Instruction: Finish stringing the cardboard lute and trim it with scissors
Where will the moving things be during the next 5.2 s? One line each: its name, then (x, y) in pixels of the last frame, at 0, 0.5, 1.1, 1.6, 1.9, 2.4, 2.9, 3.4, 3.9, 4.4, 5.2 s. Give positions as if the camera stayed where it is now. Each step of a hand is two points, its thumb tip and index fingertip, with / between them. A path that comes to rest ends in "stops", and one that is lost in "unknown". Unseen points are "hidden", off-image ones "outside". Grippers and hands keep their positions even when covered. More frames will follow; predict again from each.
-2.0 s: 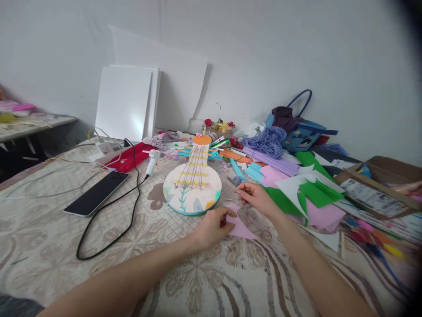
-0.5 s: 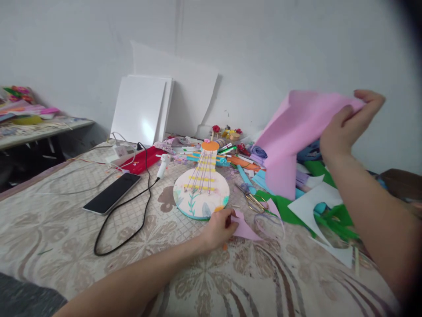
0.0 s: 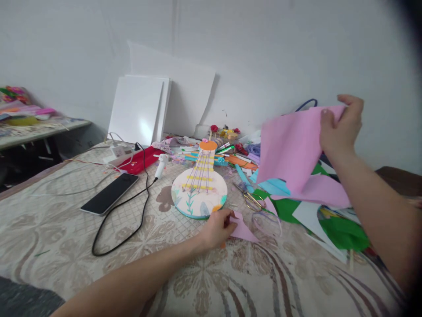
folded purple paper sheet: (255, 154) (255, 154) (261, 161) (271, 161) (272, 176) (262, 176) (269, 175) (248, 236) (248, 261) stops
large pink paper sheet: (293, 145) (291, 159) (280, 197) (280, 197) (280, 197) (280, 197) (280, 197) (280, 197) (278, 210) (266, 206) (283, 191)
round pink paper cutout: (325, 191) (267, 214) (267, 214) (267, 214) (267, 214) (267, 214) (267, 214) (267, 214) (267, 214) (267, 214) (261, 213)
small pink paper scrap: (242, 229) (243, 230) (242, 230) (244, 226) (254, 211) hidden hidden hidden hidden hidden hidden
left hand: (233, 226)/(236, 225) (234, 227)/(237, 226) (234, 226)/(237, 226) (235, 223)/(240, 221) (255, 210)/(254, 200) (259, 228)/(251, 203) (254, 248)/(263, 243) (241, 274)/(261, 256) (229, 287)/(241, 263) (225, 282)/(239, 269) (223, 284)/(237, 271)
right hand: (326, 114)/(339, 98) (284, 135)/(283, 125) (263, 168)/(262, 164) (287, 169)/(290, 164) (287, 170)/(288, 165) (270, 187)/(267, 174) (282, 178)/(275, 173) (281, 247)/(264, 237) (257, 213)/(247, 201) (260, 204)/(257, 184) (245, 224)/(236, 202)

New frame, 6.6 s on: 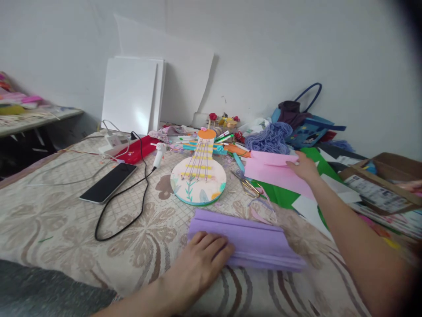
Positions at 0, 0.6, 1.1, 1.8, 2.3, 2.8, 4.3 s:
gold-handled scissors: (248, 185) (245, 182) (270, 157) (257, 175) (253, 171) hidden (268, 203)
left hand: (222, 261)/(234, 248) (225, 265)/(232, 247) (220, 261)/(228, 242) (211, 255)/(220, 241) (183, 207)/(178, 186) (182, 191)/(174, 178) (181, 205)/(183, 195)

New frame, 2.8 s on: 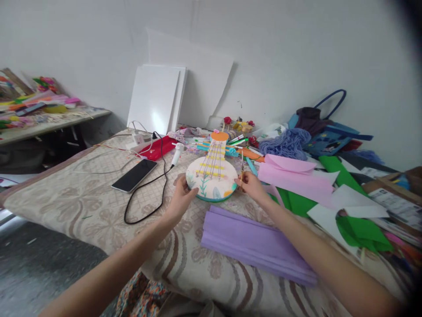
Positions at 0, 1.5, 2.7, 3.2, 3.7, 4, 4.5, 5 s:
cardboard lute: (212, 171) (210, 168) (210, 168) (208, 167) (211, 173) (214, 172) (221, 171) (221, 171)
gold-handled scissors: hidden (283, 205) (263, 191) (237, 175) (245, 172) (252, 172) (293, 181) (303, 212)
left hand: (199, 188)/(192, 176) (199, 200)/(200, 192) (190, 182)/(184, 175) (190, 179)/(184, 172) unknown

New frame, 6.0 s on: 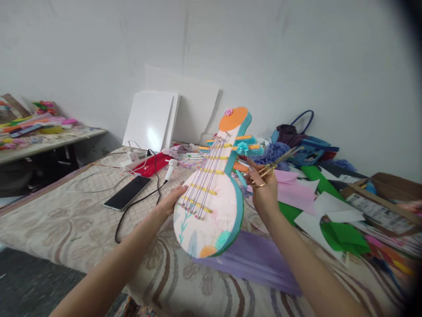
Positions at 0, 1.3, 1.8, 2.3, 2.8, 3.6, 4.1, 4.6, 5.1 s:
cardboard lute: (211, 194) (209, 184) (209, 188) (209, 192) (209, 191) (207, 186) stops
gold-handled scissors: (272, 166) (263, 229) (298, 209) (273, 215) (269, 220) (244, 228) (244, 228) stops
right hand: (250, 169)/(255, 170) (236, 235)/(241, 238) (276, 211)/(279, 208) (246, 217)/(249, 212) (251, 228)/(249, 219) (234, 238)/(244, 244) (236, 238)/(244, 248) (237, 237)/(244, 246) (242, 235)/(245, 252)

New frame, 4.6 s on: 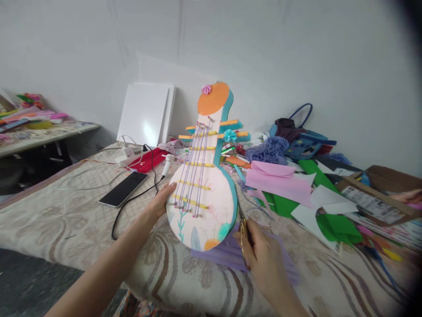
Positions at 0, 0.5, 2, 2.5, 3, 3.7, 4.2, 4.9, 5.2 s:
gold-handled scissors: (242, 223) (245, 225) (244, 225) (247, 223) (247, 224) (250, 220) (252, 226) (240, 227) (238, 227)
right hand: (236, 231)/(243, 240) (241, 229)/(243, 246) (236, 231)/(246, 244) (241, 227)/(248, 243) (237, 232)/(246, 244) (245, 224)/(248, 241) (249, 230)/(249, 246) (233, 234)/(236, 246) (228, 236)/(234, 244)

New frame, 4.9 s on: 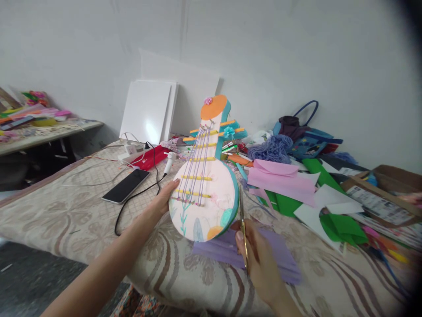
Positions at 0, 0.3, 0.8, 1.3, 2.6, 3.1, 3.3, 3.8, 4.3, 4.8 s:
gold-handled scissors: (243, 225) (240, 225) (239, 227) (239, 227) (243, 223) (245, 218) (247, 219) (245, 218) (250, 216) (250, 222)
right hand: (235, 232)/(238, 244) (230, 234)/(235, 243) (229, 234)/(235, 244) (232, 232)/(237, 245) (234, 224)/(239, 240) (240, 221)/(241, 239) (241, 222)/(245, 242) (236, 220)/(244, 238) (245, 218)/(245, 236) (244, 226)/(240, 240)

